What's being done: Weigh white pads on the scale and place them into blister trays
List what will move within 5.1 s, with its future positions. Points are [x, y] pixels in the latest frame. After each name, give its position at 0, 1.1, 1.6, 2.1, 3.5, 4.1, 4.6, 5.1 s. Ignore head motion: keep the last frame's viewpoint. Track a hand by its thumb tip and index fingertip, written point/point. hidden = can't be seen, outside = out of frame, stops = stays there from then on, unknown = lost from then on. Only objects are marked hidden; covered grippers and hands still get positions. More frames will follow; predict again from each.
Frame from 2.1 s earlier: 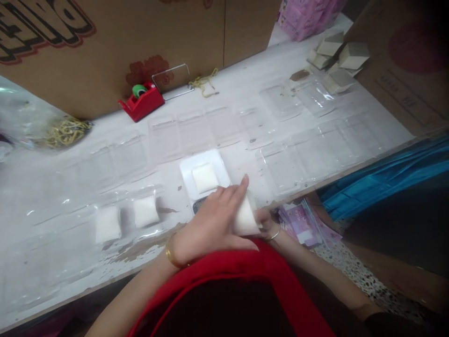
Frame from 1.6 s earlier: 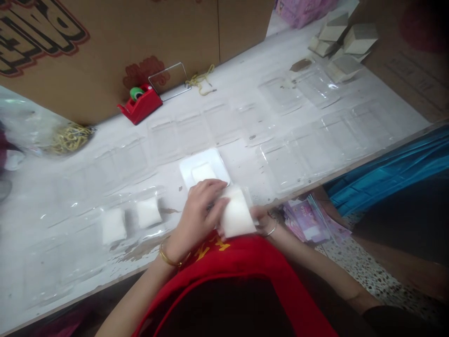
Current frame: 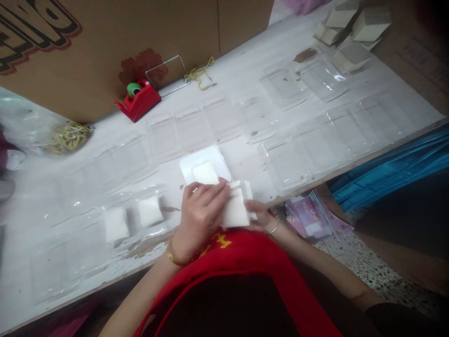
thick stack of white pads: [237, 204] [238, 201] [239, 200] [237, 201] [264, 185] [257, 186] [254, 188] hidden
left hand: [222, 199]/[234, 191] [225, 192]/[229, 192] [227, 191]/[228, 193] [225, 192]/[222, 197] [174, 170]/[176, 170] [205, 174]/[204, 177] [197, 170]/[197, 176] [226, 187]/[228, 182]
right hand: [241, 204]/[225, 197] [242, 200]/[223, 188] [242, 199]/[221, 185] [242, 202]/[220, 188] [275, 187]/[252, 157] [269, 188]/[245, 160] [263, 188]/[242, 166] unknown

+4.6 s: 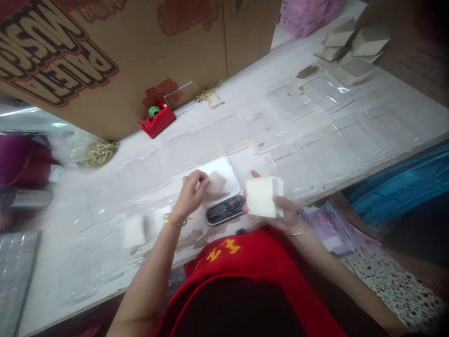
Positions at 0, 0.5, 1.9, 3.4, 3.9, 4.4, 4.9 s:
thick stack of white pads: [263, 197] hidden [257, 207] hidden [217, 218] [226, 217] [234, 213]
small bundle of white pads: [217, 184] hidden hidden [91, 258] [99, 253] [105, 249] [105, 249]
left hand: [208, 180]/[208, 185] [236, 196]/[238, 190] [242, 200]/[243, 197] [84, 256]/[78, 258] [115, 228]/[118, 221] [216, 208]/[218, 199] [221, 204]/[221, 205]

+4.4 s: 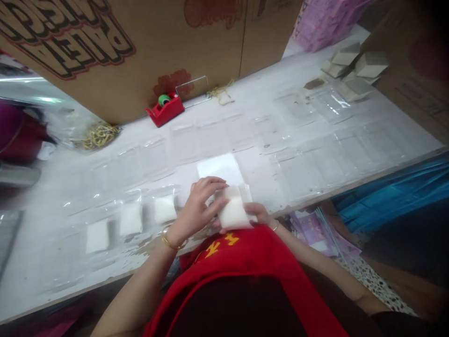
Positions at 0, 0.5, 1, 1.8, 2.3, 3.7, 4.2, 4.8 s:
thick stack of white pads: [235, 208] [242, 205] [256, 198] [258, 187] [255, 187] [251, 189] [251, 187] [276, 185]
small bundle of white pads: hidden [236, 190] [229, 187] hidden hidden [224, 176] stops
left hand: [226, 198]/[229, 190] [231, 195]/[231, 197] [222, 174]/[217, 176] [252, 176]/[255, 174] [247, 177]/[246, 180] [238, 178]/[242, 179] [232, 174]/[234, 176] [209, 166]/[209, 164]
right hand: [243, 208]/[222, 208] [245, 201]/[224, 191] [257, 198]/[240, 182] [265, 185]/[246, 182] [258, 187]/[245, 183] [253, 187]/[234, 176] [254, 187]/[234, 175] [285, 186]/[264, 163]

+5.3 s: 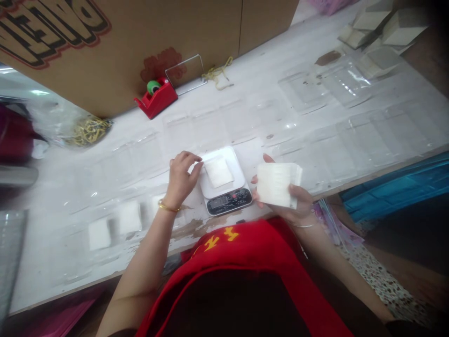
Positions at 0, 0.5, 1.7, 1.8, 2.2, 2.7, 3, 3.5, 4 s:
thick stack of white pads: [278, 184] [259, 190] [277, 185] [280, 184] [281, 184] [279, 183] [277, 183] [263, 186] [258, 191]
left hand: [200, 163]/[202, 164] [248, 183]/[249, 180] [205, 163]/[205, 164] [201, 164]/[201, 168] [209, 171]/[210, 173] [211, 170]/[212, 171] [216, 170]/[218, 170] [238, 181]/[238, 178] [244, 183]/[242, 188]

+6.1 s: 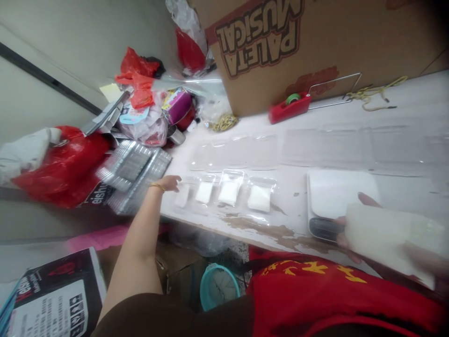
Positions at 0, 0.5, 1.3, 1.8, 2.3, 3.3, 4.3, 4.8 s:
thick stack of white pads: hidden [360, 230] [405, 232] [412, 230] [412, 228] [418, 224] outside outside
small bundle of white pads: hidden hidden hidden hidden hidden outside [401, 182] [423, 177]
left hand: [179, 190]/[181, 182] [317, 212]/[331, 194] [382, 213]/[393, 215] [390, 207]/[405, 205] [388, 206]/[398, 204] [388, 205]/[400, 206] [346, 173]/[351, 167] [328, 166]/[327, 167]

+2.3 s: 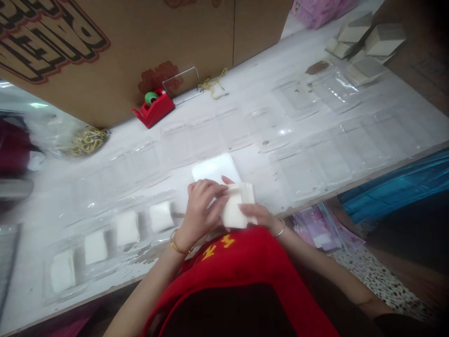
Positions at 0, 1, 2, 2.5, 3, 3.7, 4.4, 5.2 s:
thick stack of white pads: [239, 205] [240, 201] [275, 194] [280, 190] [270, 194] [254, 199] [260, 197] [254, 204]
small bundle of white pads: hidden [231, 188] [218, 179] [219, 175] stops
left hand: [224, 196]/[227, 192] [223, 195]/[228, 193] [208, 171]/[210, 163] [191, 172]/[193, 172] [214, 179]/[214, 178] [234, 199]/[233, 198] [231, 188]/[235, 178] [239, 190]/[244, 187]
right hand: [240, 206]/[220, 185] [240, 200]/[218, 187] [276, 197]/[262, 167] [289, 192]/[268, 163] [278, 196]/[259, 167] [263, 197]/[239, 179] [281, 197]/[245, 196] [286, 179]/[235, 185]

